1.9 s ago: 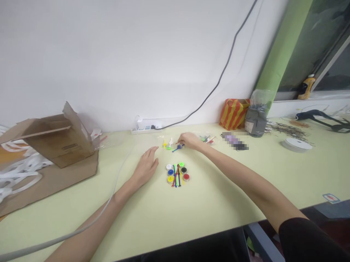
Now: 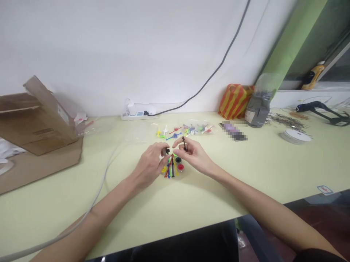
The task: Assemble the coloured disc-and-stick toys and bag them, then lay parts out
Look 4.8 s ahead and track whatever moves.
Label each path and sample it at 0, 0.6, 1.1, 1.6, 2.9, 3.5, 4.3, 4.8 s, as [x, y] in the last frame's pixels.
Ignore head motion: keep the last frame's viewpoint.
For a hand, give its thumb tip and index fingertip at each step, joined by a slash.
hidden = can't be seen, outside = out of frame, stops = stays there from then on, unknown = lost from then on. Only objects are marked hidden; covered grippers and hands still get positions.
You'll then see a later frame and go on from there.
black toy stick: [184, 143] hidden hidden hidden [191, 166] [191, 166] [191, 164] [190, 162]
black toy disc: [167, 151] [186, 151] [183, 153] stops
left hand: [168, 156]/[169, 150] [159, 150]/[162, 139] [159, 151]/[164, 141] [160, 152]/[164, 141] [158, 151]/[163, 140] stops
right hand: [174, 151]/[177, 149] [189, 149]/[188, 151] [186, 152]/[185, 153] [195, 146]/[193, 143] [193, 159]/[191, 161] [194, 160]/[191, 162] [193, 157]/[189, 158] [191, 145]/[188, 144]

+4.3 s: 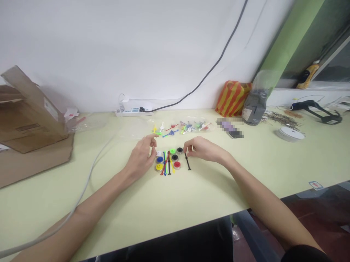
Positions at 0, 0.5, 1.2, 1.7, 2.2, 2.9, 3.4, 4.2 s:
blue toy stick: [170, 134] [170, 134] [166, 134] [160, 147] [164, 152] [186, 133] [197, 148] [194, 158]
blue toy disc: [172, 133] [172, 133] [170, 135] [159, 148] [163, 153] stops
left hand: [154, 149]/[159, 138] [152, 149]/[158, 139] [160, 149]/[162, 142] [159, 150]/[158, 146] [164, 155]/[162, 150] [162, 155]/[162, 156] stops
right hand: [190, 155]/[185, 155] [188, 143]/[185, 142] [168, 138]/[169, 136] [168, 147]/[157, 148] [169, 153]/[160, 152] [187, 134]/[186, 135] [199, 146]/[198, 146] [196, 156]/[194, 158]

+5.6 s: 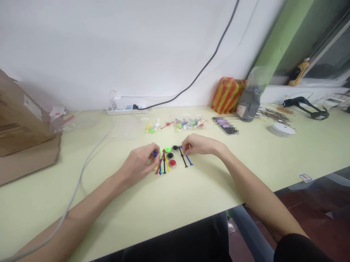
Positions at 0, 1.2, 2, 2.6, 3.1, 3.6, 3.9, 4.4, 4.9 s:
blue toy disc: [155, 154] [155, 153] [155, 154] [157, 154] [159, 150] [190, 145] [187, 145] [186, 145] [188, 150]
left hand: [159, 155]/[157, 156] [158, 156]/[158, 156] [159, 156]/[158, 156] [161, 155]/[158, 153] [164, 157]/[157, 147] [154, 151]/[154, 146] [155, 151]/[154, 147] stops
right hand: [188, 154]/[186, 156] [188, 154]/[186, 156] [188, 154]/[186, 157] [179, 143]/[178, 145] [162, 148]/[162, 149] [194, 145]/[191, 145] [191, 145]/[188, 145] [190, 145]/[188, 146] [191, 151]/[191, 151]

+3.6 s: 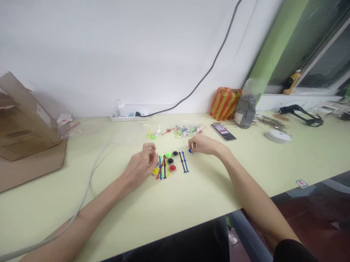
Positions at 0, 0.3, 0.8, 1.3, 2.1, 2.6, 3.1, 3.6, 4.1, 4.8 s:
blue toy disc: [190, 151] [187, 150] [186, 151] [188, 155] [188, 158] [187, 151] [186, 152] [183, 149] [177, 160] [177, 160]
right hand: [194, 151]/[191, 151] [191, 150]/[188, 151] [190, 150]/[188, 151] [191, 156]/[191, 156] [192, 159]/[191, 159] [190, 151]/[188, 151] [188, 152]/[187, 152] [184, 150]/[184, 150] [181, 159]/[177, 160] [179, 157]/[176, 157]

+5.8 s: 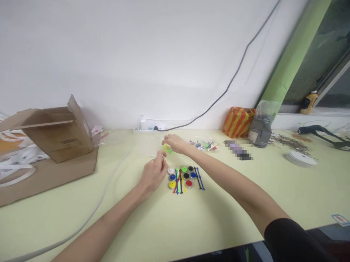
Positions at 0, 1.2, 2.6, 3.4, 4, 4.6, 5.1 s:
yellow toy stick: [166, 146] [190, 160] [209, 166] [209, 180] [207, 179] [209, 181] [211, 182]
yellow toy disc: [166, 147] [185, 166] [174, 165] [174, 166] [174, 165] [181, 169] [197, 179]
left hand: [164, 162]/[167, 157] [182, 171]/[182, 165] [177, 165]/[174, 166] [177, 167]/[175, 167] [177, 167]/[175, 167] [186, 173]/[182, 168] [180, 169]/[182, 155]
right hand: [170, 144]/[164, 146] [184, 167]/[187, 166] [213, 171]/[211, 172] [207, 175]/[205, 176] [205, 175]/[204, 174] [182, 169]/[182, 172] [201, 179]/[198, 179]

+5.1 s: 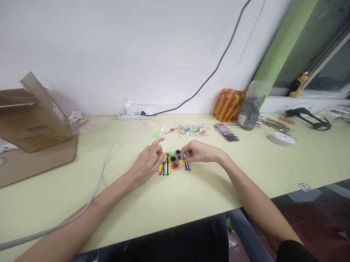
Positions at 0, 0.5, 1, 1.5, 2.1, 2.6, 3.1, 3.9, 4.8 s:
white toy stick: [163, 129] [163, 129] [163, 129] [163, 129] [163, 129] [163, 129] [163, 134] [164, 144] [197, 150]
white toy disc: [162, 131] [162, 131] [162, 131] [162, 131] [162, 131] [162, 131] [161, 138] [158, 154] [159, 151]
left hand: [164, 154]/[166, 140] [164, 154]/[167, 141] [164, 154]/[167, 141] [164, 154]/[167, 142] [164, 154]/[167, 142] [164, 153]/[167, 141] [147, 148]/[149, 136] [163, 153]/[164, 149] [161, 152]/[160, 153]
right hand: [186, 162]/[183, 162] [186, 163]/[183, 165] [184, 165]/[182, 165] [188, 152]/[186, 154] [186, 153]/[184, 154] [186, 143]/[184, 145] [163, 132]/[156, 131] [160, 155]/[166, 151] [197, 145]/[195, 146]

